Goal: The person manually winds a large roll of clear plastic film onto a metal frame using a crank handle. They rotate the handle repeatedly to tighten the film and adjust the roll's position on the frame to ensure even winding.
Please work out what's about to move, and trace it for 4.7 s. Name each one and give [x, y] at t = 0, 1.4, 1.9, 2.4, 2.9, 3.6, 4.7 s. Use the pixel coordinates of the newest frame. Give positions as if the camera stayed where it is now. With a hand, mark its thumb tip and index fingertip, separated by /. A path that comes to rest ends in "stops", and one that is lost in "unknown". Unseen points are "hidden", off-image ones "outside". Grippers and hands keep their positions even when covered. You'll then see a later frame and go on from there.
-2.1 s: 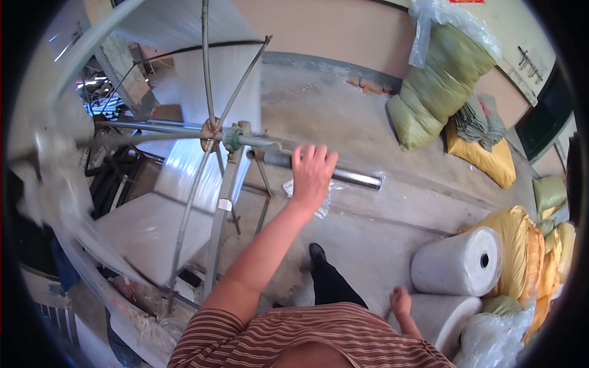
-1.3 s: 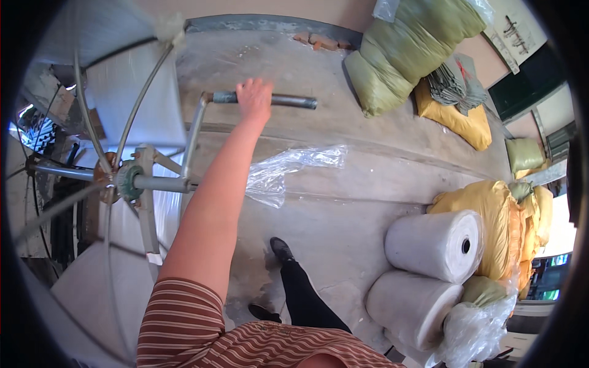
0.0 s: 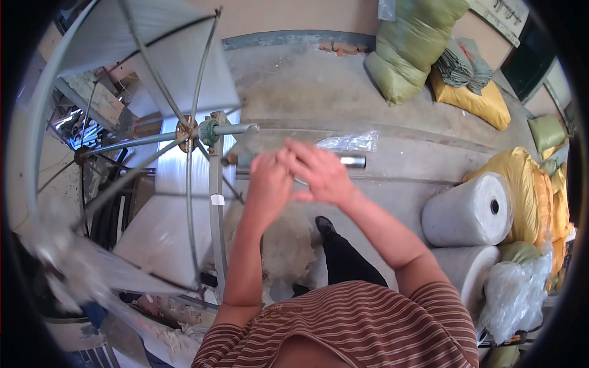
metal crank handle of the film winding reel: [299, 162] [307, 179] [293, 186] [302, 59] [305, 108] [301, 203] [306, 81]
left hand: [292, 171]/[293, 156] [275, 247]/[273, 242] [304, 207]/[304, 190] [309, 74]/[305, 47] [308, 117]/[305, 100] [300, 210]/[299, 200] [276, 223]/[271, 215]
right hand: [289, 191]/[283, 154] [297, 179]/[310, 179] [314, 197]/[318, 184] [420, 224]/[425, 210] [409, 307]/[413, 305] [317, 230]/[314, 210] [316, 87]/[312, 74]

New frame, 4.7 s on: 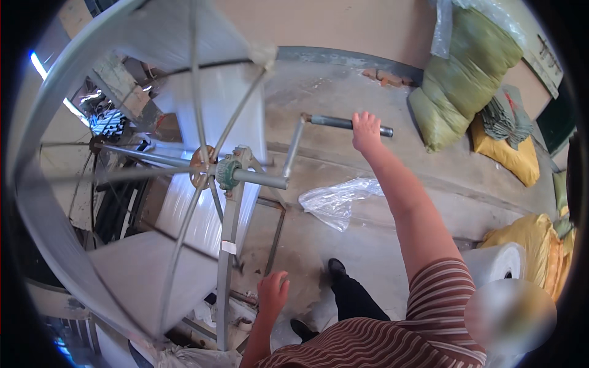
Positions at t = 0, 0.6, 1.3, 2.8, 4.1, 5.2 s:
metal crank handle of the film winding reel: [351, 124] [327, 239] [352, 195] [323, 279] [339, 194] [360, 121]
left hand: [288, 283]/[285, 274] [287, 314]/[284, 304] [346, 197]/[360, 180] [316, 280]/[321, 269] [294, 271]/[294, 264] [373, 147]/[370, 106]
right hand: [360, 134]/[358, 117] [331, 253]/[337, 239] [441, 290]/[448, 280] [329, 304]/[328, 288] [344, 205]/[346, 189] [415, 310]/[420, 299]

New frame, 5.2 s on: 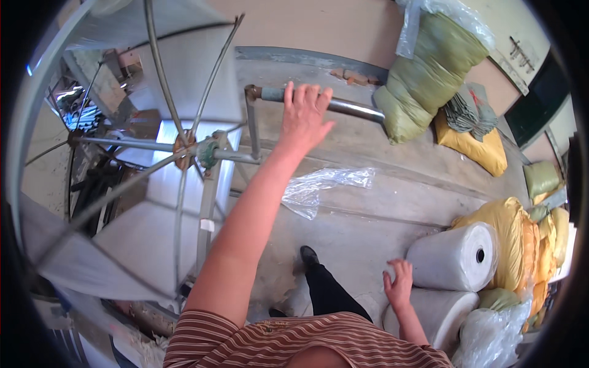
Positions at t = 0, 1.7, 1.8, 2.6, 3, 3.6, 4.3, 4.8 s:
metal crank handle of the film winding reel: [320, 102] [314, 124] [314, 114] [307, 180] [292, 238] [320, 125] [306, 154] [297, 239]
left hand: [332, 124]/[328, 90] [282, 240]/[279, 228] [279, 239]/[276, 229] [267, 252]/[265, 245] [285, 268]/[282, 253] [319, 141]/[324, 110] [306, 163]/[306, 147] [291, 243]/[292, 233]
right hand: [387, 275]/[391, 264] [330, 147]/[322, 118] [332, 134]/[324, 106] [313, 194]/[314, 177] [306, 250]/[310, 238] [388, 276]/[390, 265] [395, 309]/[395, 306] [322, 271]/[319, 261]

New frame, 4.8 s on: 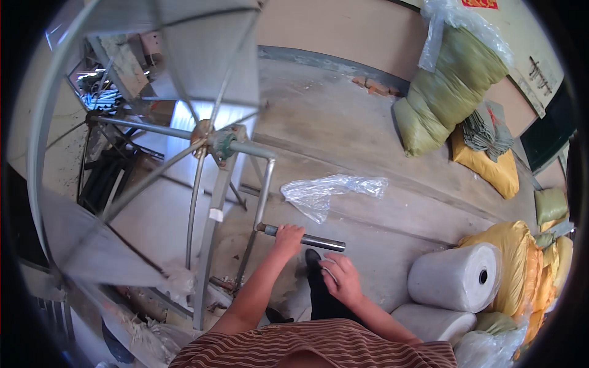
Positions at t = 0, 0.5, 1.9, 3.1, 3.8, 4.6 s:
metal crank handle of the film winding reel: [305, 239] [331, 164] [299, 237] [327, 146] [305, 243] [346, 94]
left hand: [299, 242]/[301, 233] [292, 235]/[291, 221] [292, 266]/[289, 250] [328, 154]/[328, 136] [299, 248]/[302, 237] [279, 223]/[278, 213]
right hand: [327, 272]/[325, 261] [338, 177]/[334, 150] [309, 252]/[318, 241] [384, 286]/[387, 278] [313, 266]/[314, 244] [363, 98]/[359, 90]

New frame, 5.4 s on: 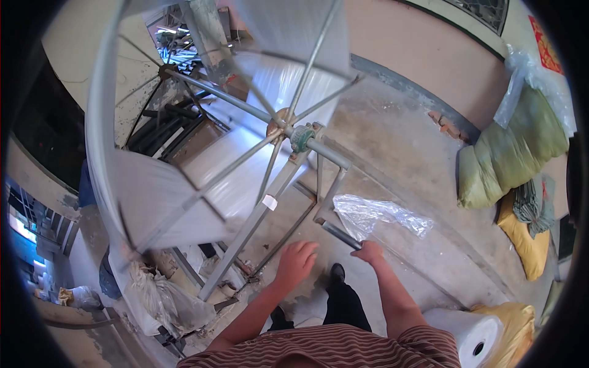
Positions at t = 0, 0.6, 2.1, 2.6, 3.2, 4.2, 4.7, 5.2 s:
metal crank handle of the film winding reel: [349, 240] [400, 197] [348, 257] [426, 143] [398, 174] [388, 202] [423, 131] [372, 209]
left hand: [315, 256]/[317, 246] [397, 211]/[413, 185] [341, 260]/[350, 249] [344, 243]/[349, 233] [323, 239]/[325, 233] [378, 209]/[391, 187] [416, 137]/[422, 117] [366, 214]/[370, 200]
right hand: [351, 255]/[361, 248] [428, 293]/[439, 283] [340, 287]/[351, 267] [435, 165]/[436, 136] [405, 187]/[408, 172] [413, 284]/[424, 270] [396, 321]/[400, 314] [392, 308]/[394, 302]

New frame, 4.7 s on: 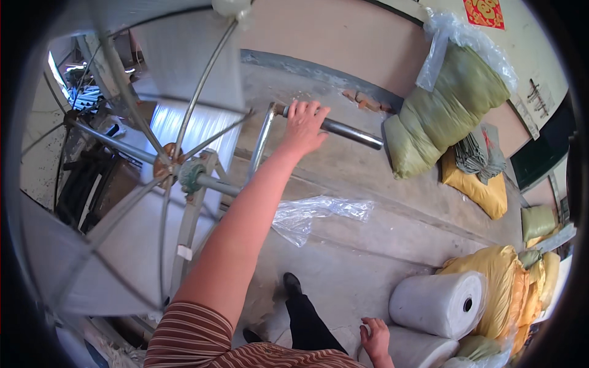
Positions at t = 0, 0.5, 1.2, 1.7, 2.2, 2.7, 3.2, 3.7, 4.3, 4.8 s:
metal crank handle of the film winding reel: [332, 126] [299, 219] [293, 281] [341, 123] [312, 189] [282, 278] [319, 211] [329, 132] [290, 246] [285, 291]
left hand: [325, 135]/[327, 110] [293, 226]/[293, 210] [276, 303]/[273, 289] [244, 288]/[243, 280] [247, 292]/[246, 285] [247, 314]/[245, 302] [307, 221]/[316, 193] [322, 139]/[326, 117] [280, 252]/[283, 241] [273, 294]/[273, 283]
right hand: [363, 328]/[364, 321] [353, 319]/[353, 312] [303, 286]/[297, 268] [355, 134]/[354, 113] [318, 199]/[320, 183] [286, 290]/[296, 281] [377, 333]/[381, 327] outside/[366, 367] [345, 317]/[346, 310] [280, 301]/[275, 284]

